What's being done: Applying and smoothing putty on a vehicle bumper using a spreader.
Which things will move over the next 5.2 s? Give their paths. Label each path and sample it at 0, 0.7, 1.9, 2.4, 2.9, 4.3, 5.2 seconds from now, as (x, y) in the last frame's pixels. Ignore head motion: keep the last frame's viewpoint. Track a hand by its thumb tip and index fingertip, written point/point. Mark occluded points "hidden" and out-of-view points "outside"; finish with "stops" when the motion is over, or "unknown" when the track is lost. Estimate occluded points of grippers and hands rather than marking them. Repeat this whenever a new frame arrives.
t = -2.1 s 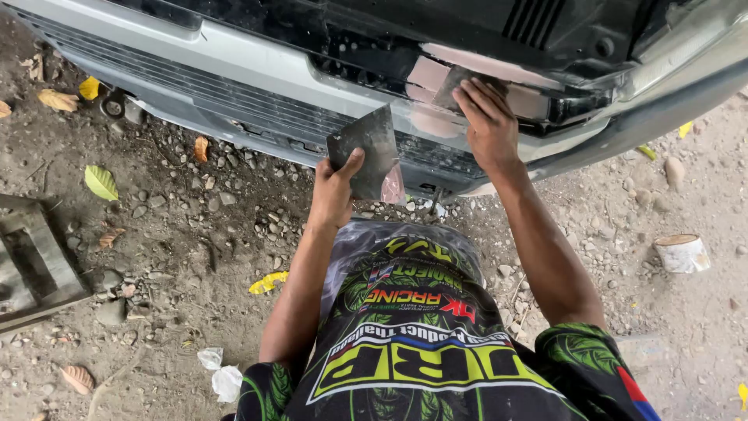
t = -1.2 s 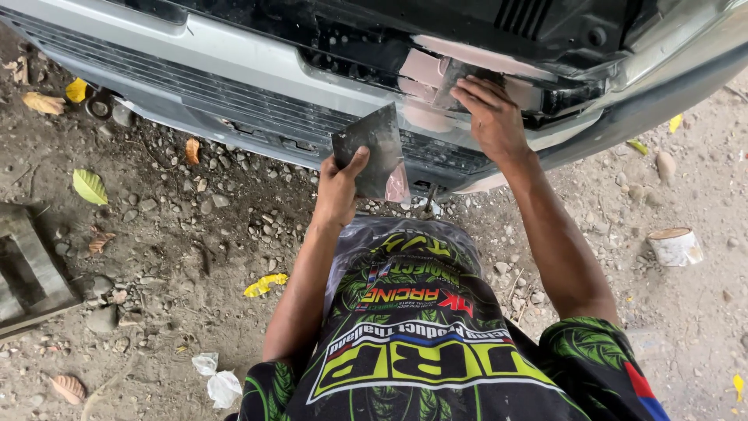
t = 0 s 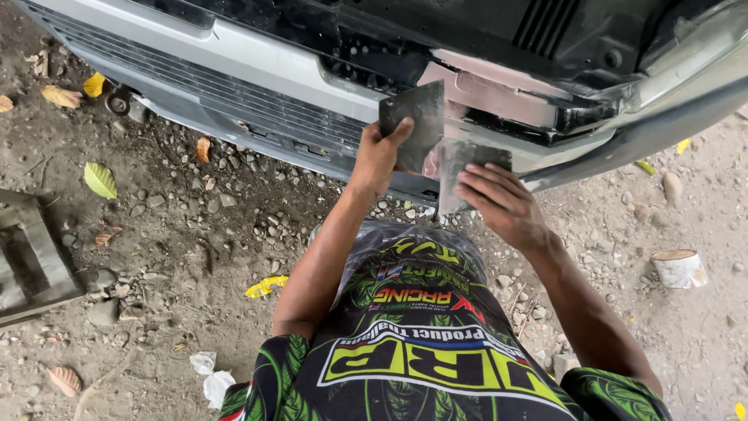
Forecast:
large metal putty plate: (415, 127) (371, 134) (375, 140) (384, 130) (368, 126) (355, 136) (405, 125)
small black-handled putty spreader: (473, 175) (469, 90) (495, 109) (451, 175) (465, 147) (486, 104) (444, 181)
left hand: (408, 119)/(413, 127) (365, 127)/(372, 131) (368, 133)/(376, 137) (376, 124)/(385, 127) (361, 119)/(369, 127) (349, 128)/(357, 136) (402, 124)/(411, 127)
right hand: (476, 194)/(458, 190) (474, 108)/(458, 95) (495, 127)/(479, 110) (457, 190)/(439, 188) (461, 162)/(449, 158) (484, 120)/(477, 103) (450, 200)/(439, 188)

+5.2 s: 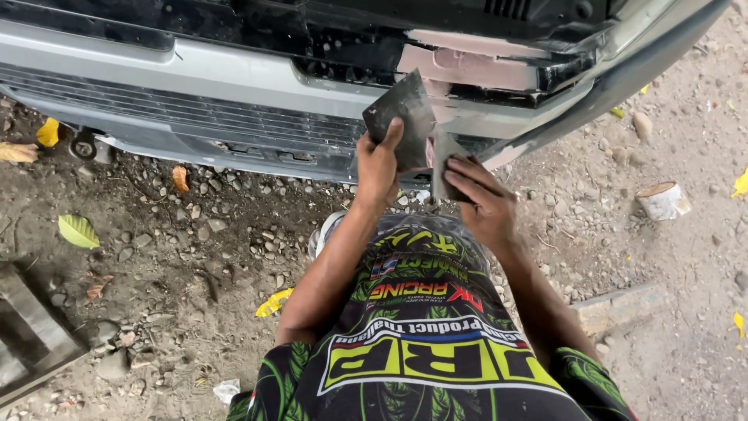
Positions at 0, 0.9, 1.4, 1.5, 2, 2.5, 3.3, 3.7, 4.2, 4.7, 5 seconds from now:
large metal putty plate: (401, 120) (388, 113) (371, 132) (371, 134) (371, 136) (363, 136) (380, 134) (420, 123) (393, 82) (382, 87) (385, 87)
small black-handled putty spreader: (451, 167) (490, 112) (466, 69) (464, 69) (468, 69) (474, 75) (492, 94) (466, 161) (503, 79) (498, 53) (498, 59)
left hand: (398, 120)/(407, 122) (379, 113)/(384, 123) (364, 128)/(371, 133) (364, 129)/(371, 132) (364, 131)/(368, 140) (356, 131)/(362, 135) (373, 129)/(380, 132) (416, 122)/(423, 123) (381, 81)/(384, 86) (374, 81)/(379, 87) (376, 80)/(379, 89)
right hand: (461, 185)/(448, 176) (487, 122)/(478, 122) (468, 85)/(451, 76) (466, 84)/(450, 74) (464, 82)/(451, 77) (474, 90)/(459, 78) (494, 110)/(479, 96) (472, 179)/(459, 164) (499, 112)/(496, 81) (486, 73)/(481, 42) (483, 76)/(479, 51)

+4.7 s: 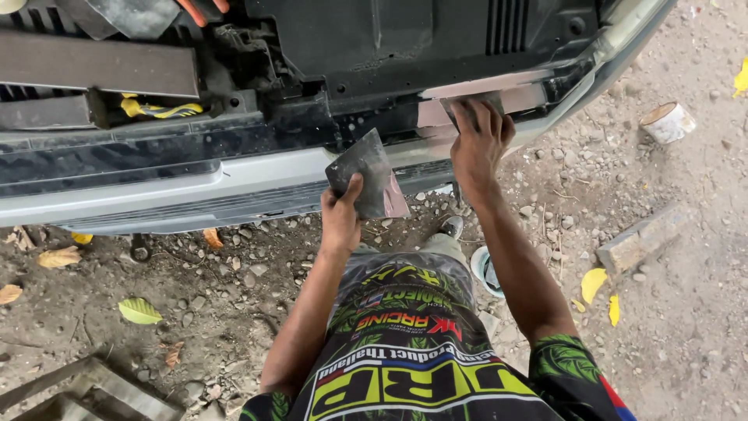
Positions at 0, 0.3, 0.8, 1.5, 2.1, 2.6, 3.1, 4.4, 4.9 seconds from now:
large metal putty plate: (367, 178) (369, 177) (389, 182) (457, 178) (451, 182) (419, 162) (383, 154) (397, 140) (403, 136)
small black-handled putty spreader: (472, 110) (473, 112) (478, 158) (481, 220) (525, 198) (481, 195) (509, 82) (486, 154) (464, 186)
left hand: (357, 176)/(363, 176) (359, 176)/(364, 178) (380, 181)/(385, 183) (454, 191)/(453, 197) (441, 172)/(447, 171) (411, 147)/(418, 137) (378, 147)/(386, 147) (391, 133)/(398, 134) (399, 127)/(405, 131)
right hand: (464, 128)/(454, 104) (462, 129)/(453, 107) (479, 180)/(451, 160) (492, 239)/(472, 227) (529, 224)/(518, 211) (492, 227)/(469, 212) (522, 98)/(512, 82) (509, 161)/(491, 154) (493, 197)/(463, 196)

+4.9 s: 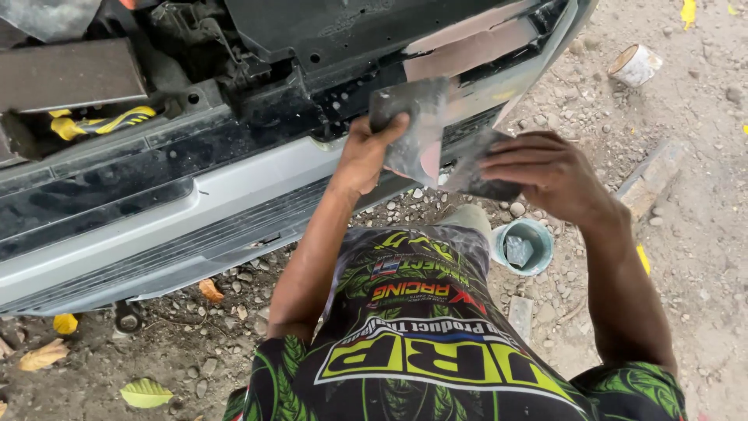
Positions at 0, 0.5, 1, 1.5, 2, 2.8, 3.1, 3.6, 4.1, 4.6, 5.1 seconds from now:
large metal putty plate: (410, 129) (407, 130) (410, 134) (412, 124) (437, 126) (393, 129) (395, 129) (393, 130) stops
small black-handled putty spreader: (485, 166) (496, 51) (490, 58) (480, 121) (516, 156) (496, 65) (480, 57) (462, 53) (473, 47) (463, 41) (468, 43)
left hand: (405, 120)/(411, 124) (403, 123)/(409, 129) (407, 128)/(411, 128) (405, 117)/(410, 117) (433, 126)/(434, 135) (389, 124)/(394, 126) (391, 125)/(394, 137) (389, 126)/(395, 135) stops
right hand: (516, 170)/(487, 176) (515, 58)/(503, 46) (495, 81)/(488, 53) (495, 132)/(488, 126) (542, 154)/(521, 162) (518, 76)/(501, 56) (498, 58)/(490, 49) (484, 63)/(473, 41) (492, 52)/(485, 34) (480, 56)/(478, 39) (473, 53)/(480, 31)

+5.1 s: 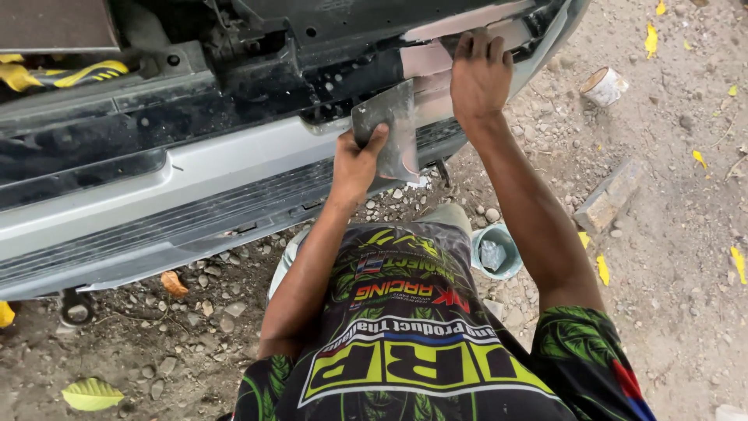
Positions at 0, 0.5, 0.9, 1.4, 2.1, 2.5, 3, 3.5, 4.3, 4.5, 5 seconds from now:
large metal putty plate: (388, 131) (386, 133) (385, 134) (384, 134) (388, 138) (395, 128) (385, 127) (388, 125) (399, 129) (410, 121) (359, 119)
small black-handled putty spreader: (462, 46) (463, 48) (456, 52) (455, 57) (468, 78) (450, 150) (487, 81) (477, 68) (486, 113) (467, 150) (467, 78)
left hand: (384, 126)/(389, 134) (383, 128)/(388, 139) (383, 130)/(387, 144) (382, 130)/(386, 143) (387, 134)/(389, 148) (390, 126)/(397, 125) (375, 127)/(377, 128) (380, 123)/(384, 126) (393, 128)/(397, 142) (403, 120)/(408, 122) (347, 121)/(350, 121)
right hand: (466, 56)/(474, 35) (468, 62)/(471, 39) (465, 68)/(461, 46) (464, 68)/(457, 53) (482, 102)/(461, 76) (457, 160)/(456, 150) (491, 104)/(485, 73) (485, 92)/(472, 60) (497, 130)/(477, 106) (465, 168)/(458, 146) (469, 105)/(455, 68)

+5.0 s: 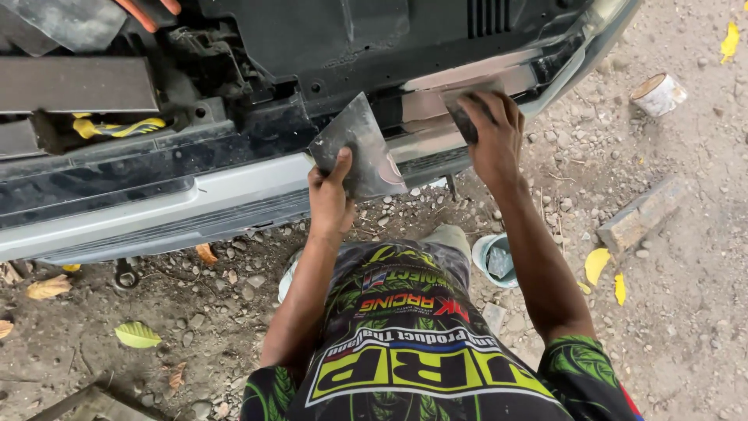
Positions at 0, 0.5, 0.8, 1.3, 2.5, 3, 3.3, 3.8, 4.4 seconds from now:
large metal putty plate: (358, 150) (361, 146) (362, 151) (363, 152) (371, 189) (392, 197) (392, 218) (388, 212) (365, 205)
small black-handled putty spreader: (472, 110) (470, 109) (469, 120) (456, 108) (494, 104) (455, 199) (450, 223) (411, 250) (444, 225)
left hand: (345, 152)/(349, 150) (349, 147)/(354, 150) (353, 152)/(358, 154) (352, 152)/(357, 154) (363, 189)/(367, 189) (383, 198)/(389, 193) (382, 221)/(392, 211) (388, 227)/(383, 217) (352, 199)/(361, 194)
right hand: (473, 135)/(460, 101) (476, 140)/(462, 103) (474, 148)/(458, 114) (462, 137)/(447, 99) (496, 131)/(482, 98) (466, 212)/(448, 186) (449, 235)/(433, 228) (417, 271)/(395, 258) (440, 244)/(432, 230)

